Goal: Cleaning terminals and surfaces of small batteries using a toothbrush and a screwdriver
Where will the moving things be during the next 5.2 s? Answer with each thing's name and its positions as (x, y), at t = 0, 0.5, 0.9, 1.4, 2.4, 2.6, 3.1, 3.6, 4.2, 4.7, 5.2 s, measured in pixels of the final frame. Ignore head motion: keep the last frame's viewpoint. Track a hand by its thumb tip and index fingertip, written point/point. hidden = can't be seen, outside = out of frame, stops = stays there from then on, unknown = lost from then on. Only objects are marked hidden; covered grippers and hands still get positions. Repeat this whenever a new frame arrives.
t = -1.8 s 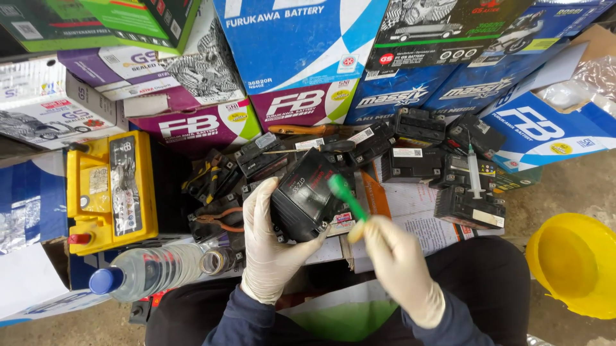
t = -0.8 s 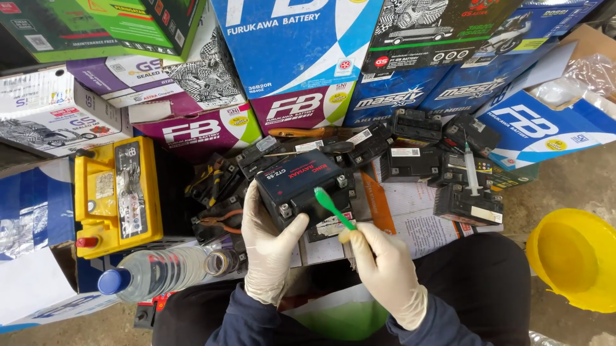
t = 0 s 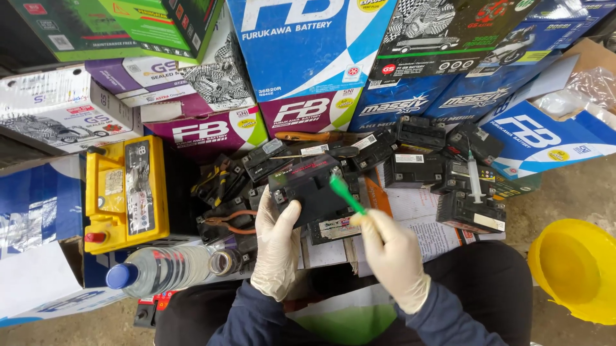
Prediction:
small black battery: (310, 188) (313, 186) (313, 185) (309, 188) (315, 181) (312, 182) (311, 183) (309, 184) (288, 173) (335, 188) (337, 179)
green toothbrush: (354, 202) (338, 202) (335, 211) (348, 202) (334, 216) (349, 200) (361, 196) (352, 211) (393, 180) (359, 164) (362, 162)
left hand: (294, 204)/(280, 180) (303, 197)/(281, 174) (306, 197)/(289, 175) (290, 193)/(298, 178) (284, 194)/(314, 187) (282, 190)/(313, 179) (279, 195)/(312, 184) (270, 197)/(322, 186) (272, 187)/(291, 175) (332, 182)/(317, 174) (329, 181)/(303, 181)
right hand: (364, 222)/(355, 218) (352, 222)/(339, 223) (348, 227)/(339, 230) (357, 219)/(348, 219) (346, 223)/(349, 217) (360, 211)/(353, 207) (371, 211)/(360, 202) (361, 219)/(351, 217) (399, 197)/(389, 193) (342, 219)/(341, 156) (346, 208)/(341, 154)

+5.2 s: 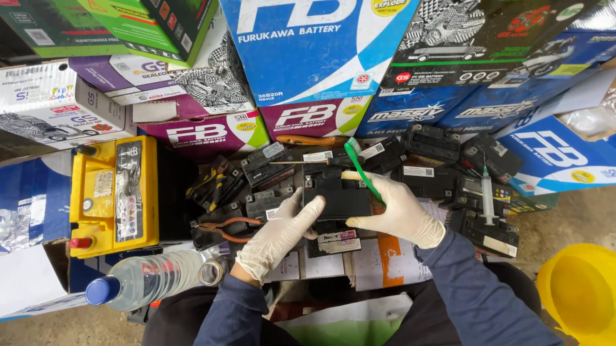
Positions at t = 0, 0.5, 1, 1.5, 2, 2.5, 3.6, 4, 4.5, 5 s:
green toothbrush: (365, 177) (369, 177) (390, 205) (345, 211) (337, 212) (358, 210) (355, 220) (331, 226) (365, 208) (342, 201)
left hand: (328, 197)/(302, 190) (332, 222)/(316, 169) (332, 223)/(315, 177) (333, 225)/(312, 179) stops
right hand: (344, 225)/(343, 166) (351, 222)/(349, 172) (400, 229)/(391, 209) (358, 247)/(357, 214) (351, 245)/(347, 212) (372, 242)/(367, 214) (367, 255)/(367, 225) (344, 259)/(341, 230) (375, 242)/(374, 214) (354, 235)/(352, 206)

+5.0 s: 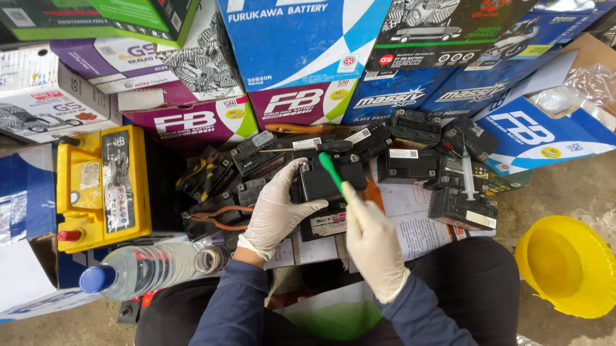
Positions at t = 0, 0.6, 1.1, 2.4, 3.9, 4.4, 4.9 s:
green toothbrush: (338, 180) (344, 201) (368, 190) (346, 206) (336, 198) (349, 217) (367, 204)
left hand: (326, 203)/(305, 161) (328, 204)/(308, 161) (327, 205)/(309, 163) (326, 204)/(307, 162) (305, 219)/(283, 162) (298, 213)/(291, 151) (313, 210)/(310, 156)
right hand: (351, 211)/(348, 184) (358, 232)/(356, 205) (379, 220)/(375, 194) (365, 238)/(358, 210) (351, 227)/(346, 200) (374, 225)/(362, 218) (386, 208)/(377, 200)

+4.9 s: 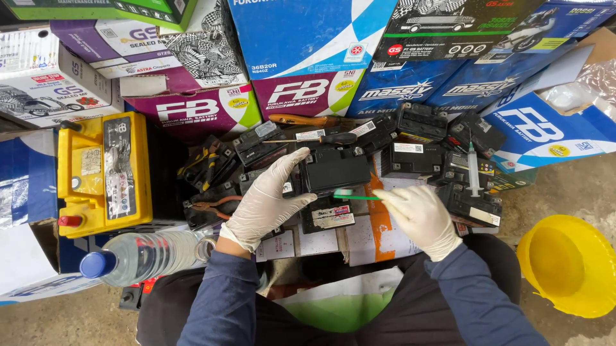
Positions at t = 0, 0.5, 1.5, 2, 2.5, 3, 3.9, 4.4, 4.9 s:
green toothbrush: (367, 198) (382, 199) (361, 200) (365, 203) (369, 202) (368, 199) (336, 175) (340, 178) (339, 179)
right hand: (385, 202)/(377, 194) (399, 208)/(393, 196) (368, 233)/(369, 206) (374, 229)/(372, 208) (379, 227)/(377, 206) (380, 228)/(375, 204) (351, 206)/(346, 174) (356, 208)/(347, 178) (356, 208)/(348, 178)

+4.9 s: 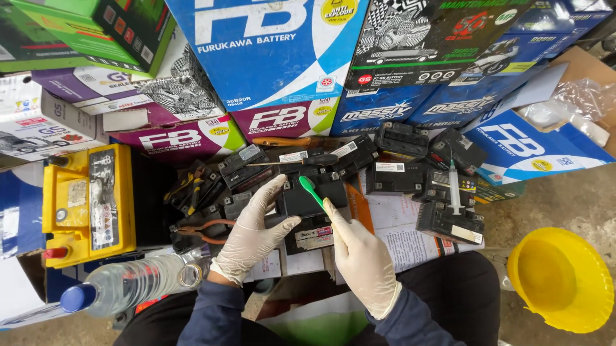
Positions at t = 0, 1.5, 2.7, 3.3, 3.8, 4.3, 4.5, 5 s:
small black battery: (313, 195) (315, 189) (315, 191) (316, 189) (327, 188) (332, 186) (334, 186) (316, 188)
green toothbrush: (320, 201) (328, 190) (303, 184) (347, 192) (390, 203) (396, 203) (397, 201) (413, 169)
left hand: (297, 221)/(283, 179) (298, 207)/(287, 175) (297, 207)/(286, 175) (297, 205)/(286, 174) (325, 206)/(315, 163) (336, 209)/(329, 178) (334, 207)/(327, 180) (298, 210)/(284, 173)
right hand: (336, 229)/(328, 201) (350, 239)/(343, 207) (327, 228)/(315, 200) (363, 234)/(353, 205) (392, 237)/(386, 213) (389, 241)/(386, 214) (388, 241)/(385, 214) (401, 197)/(394, 185)

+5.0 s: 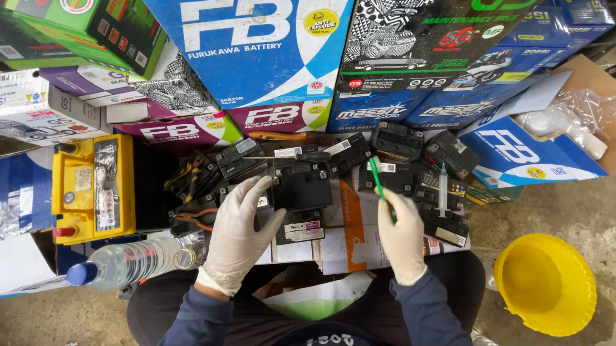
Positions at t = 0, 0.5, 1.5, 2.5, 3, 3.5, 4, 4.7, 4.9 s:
green toothbrush: (379, 187) (369, 168) (350, 168) stops
screwdriver with black and orange handle: (294, 157) (294, 157) (300, 158) (394, 202) (381, 210) (366, 205) (386, 192) (385, 193) (380, 191)
left hand: (282, 210)/(269, 176) (249, 228)/(239, 203) (270, 230)/(260, 204) (282, 206)/(265, 172) (282, 207)/(269, 175) (283, 207)/(274, 176) (283, 207)/(283, 180) (290, 210)/(285, 181) (291, 210)/(285, 181)
right hand: (385, 201)/(381, 189) (386, 178)/(388, 164) (329, 163)/(315, 147) (441, 214)/(436, 207) (417, 218)/(416, 214) (396, 219)/(395, 211) (431, 189)/(424, 188) (430, 193)/(427, 188) (422, 190)/(417, 186)

